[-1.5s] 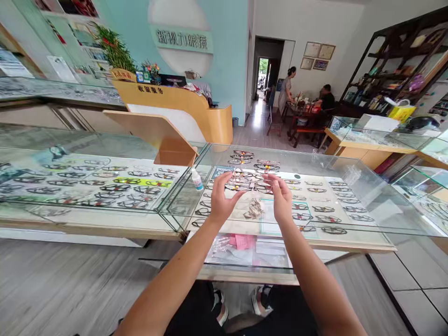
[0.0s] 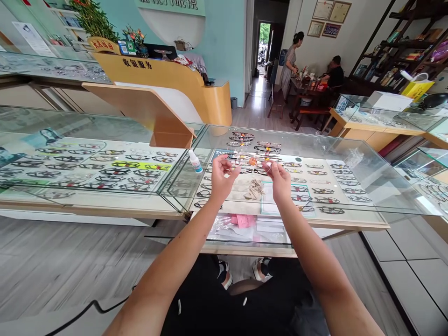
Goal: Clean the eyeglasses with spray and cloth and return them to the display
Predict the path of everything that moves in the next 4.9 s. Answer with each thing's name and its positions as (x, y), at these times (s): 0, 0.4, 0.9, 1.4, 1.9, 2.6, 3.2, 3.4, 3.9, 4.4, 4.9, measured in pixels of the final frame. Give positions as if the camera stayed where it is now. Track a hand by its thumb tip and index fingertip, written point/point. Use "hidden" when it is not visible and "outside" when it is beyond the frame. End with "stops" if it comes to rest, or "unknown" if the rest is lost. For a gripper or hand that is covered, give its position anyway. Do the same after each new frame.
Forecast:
clear pinkish-framed eyeglasses: (251, 163) (245, 163) (237, 144) (243, 138) stops
dark-framed eyeglasses with orange tag: (240, 142) (240, 142) (240, 142) (240, 142) (240, 142) (243, 141) (245, 136) (254, 135) (250, 166) (252, 175) (256, 181)
left hand: (241, 168)/(230, 157) (247, 162)/(242, 170) (240, 146)/(236, 147) (237, 146)/(236, 145) (240, 152)/(237, 151) (239, 144)/(238, 142) (244, 135)/(242, 134) (254, 137)/(251, 137) (251, 166)/(246, 167) (253, 176)/(248, 176) (258, 182)/(253, 181)
right hand: (273, 162)/(267, 162) (251, 178)/(245, 167) (255, 176)/(253, 175) (246, 183)/(258, 194) (244, 183)/(256, 194) (247, 181)/(259, 192) (252, 177)/(260, 190) (253, 175)/(262, 189) (255, 181)/(265, 195) (267, 178)/(272, 189) (262, 185)/(267, 181)

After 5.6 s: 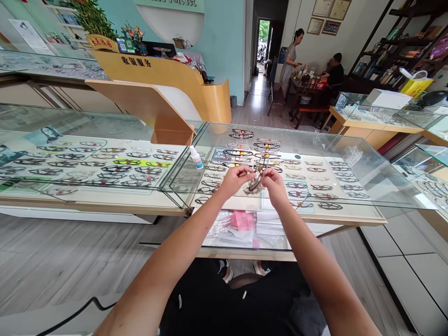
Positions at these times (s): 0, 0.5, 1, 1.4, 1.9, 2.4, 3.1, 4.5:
dark-framed eyeglasses with orange tag: (258, 175) (250, 164) (245, 158) (252, 161) (255, 161) (258, 168) (267, 164) (249, 172)
small white spray bottle with blue label: (197, 159) (197, 159) (197, 159) (197, 159) (197, 159) (197, 159) (195, 158) (239, 172)
left hand: (258, 176)/(253, 175) (245, 161)/(240, 162) (244, 163)/(242, 162) (247, 165)/(246, 164) (249, 166)/(248, 166) (259, 175)/(258, 174) (207, 159)/(196, 156) (244, 164)/(244, 176)
right hand: (261, 179)/(265, 176) (268, 172)/(273, 174) (251, 186)/(246, 170) (256, 181)/(259, 160) (259, 177)/(260, 162) (256, 178)/(253, 168) (264, 175)/(258, 170) (252, 180)/(243, 183)

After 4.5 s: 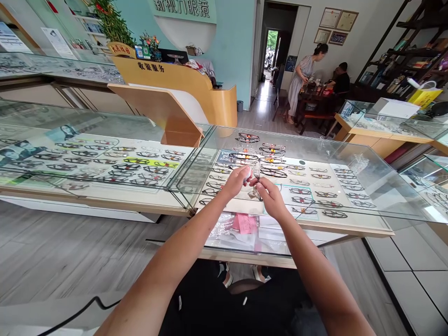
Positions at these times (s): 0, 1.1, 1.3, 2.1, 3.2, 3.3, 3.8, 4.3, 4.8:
dark-framed eyeglasses with orange tag: (255, 175) (270, 176) (271, 177) (276, 177) stops
small white spray bottle with blue label: (246, 175) (238, 165) (219, 157) (206, 158) stops
beige cleaning cloth: (254, 193) (254, 193) (254, 193) (254, 193) (254, 186) (254, 187) (250, 193) (249, 187) (251, 180)
left hand: (250, 168)/(250, 179) (243, 163)/(243, 169) (226, 158)/(223, 159) (217, 160)/(200, 149) (250, 169)/(246, 172) (254, 172)/(248, 176) (255, 187)/(248, 188) (248, 174)/(237, 180) (244, 165)/(240, 167)
right hand: (257, 183)/(249, 186) (274, 173)/(265, 174) (275, 173)/(266, 174) (279, 171)/(270, 172) stops

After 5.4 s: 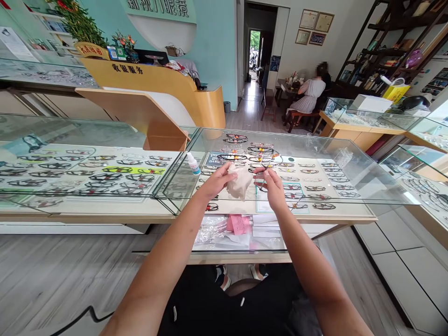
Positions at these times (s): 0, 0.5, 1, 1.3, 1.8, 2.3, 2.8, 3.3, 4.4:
dark-framed eyeglasses with orange tag: (263, 175) (262, 174) (262, 174) (271, 177) (300, 186) (303, 181) hidden hidden (315, 192)
beige cleaning cloth: (239, 182) (244, 185) (248, 189) (243, 184) (245, 185) (241, 186) (251, 182) (268, 194) (251, 206)
left hand: (239, 179)/(235, 172) (243, 178)/(238, 176) (245, 180)/(238, 181) (241, 174)/(231, 178) (242, 174)/(232, 178) (239, 174)/(231, 177) (241, 173)/(234, 175) (258, 183)/(248, 175) (241, 175)/(239, 178)
right hand: (264, 170)/(256, 173) (265, 171)/(256, 173) (267, 170)/(257, 172) (270, 169)/(262, 172) (305, 180)/(300, 188) (297, 180)/(304, 186) (266, 169)/(269, 177) (268, 161)/(270, 177) (271, 181)/(266, 187)

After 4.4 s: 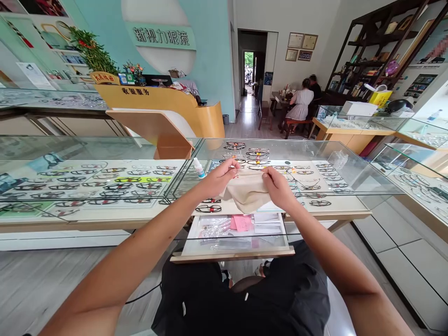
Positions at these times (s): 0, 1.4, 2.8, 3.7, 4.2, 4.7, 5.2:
beige cleaning cloth: (249, 190) (242, 176) (250, 190) (245, 184) (249, 170) (246, 180) (246, 185)
left hand: (240, 170)/(238, 173) (220, 160)/(223, 161) (227, 186)/(221, 188) (245, 156)/(244, 159) (235, 139)/(232, 141) (229, 167)/(231, 169) (225, 194)/(227, 197)
right hand: (265, 174)/(261, 179) (268, 160)/(264, 161) (256, 152)/(256, 153) (251, 169)/(254, 164) (264, 149)/(270, 152) (269, 168)/(266, 171) (271, 193)/(269, 196)

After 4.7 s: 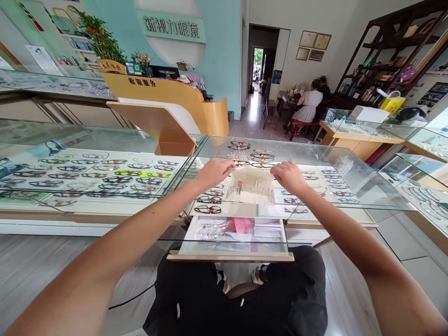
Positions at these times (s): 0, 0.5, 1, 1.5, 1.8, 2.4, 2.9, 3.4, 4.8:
left hand: (233, 170)/(234, 171) (227, 198)/(228, 201) (223, 193)/(227, 197) (229, 183)/(230, 183) (234, 181)/(232, 182) (232, 177)/(231, 179) (231, 176)/(230, 178) (228, 173)/(227, 176) (232, 180)/(229, 176)
right hand: (275, 174)/(272, 176) (275, 199)/(272, 202) (274, 200)/(272, 203) (276, 183)/(274, 186) (272, 182)/(273, 184) (273, 183)/(272, 184) (272, 182)/(272, 183) (276, 179)/(277, 181) (270, 182)/(273, 181)

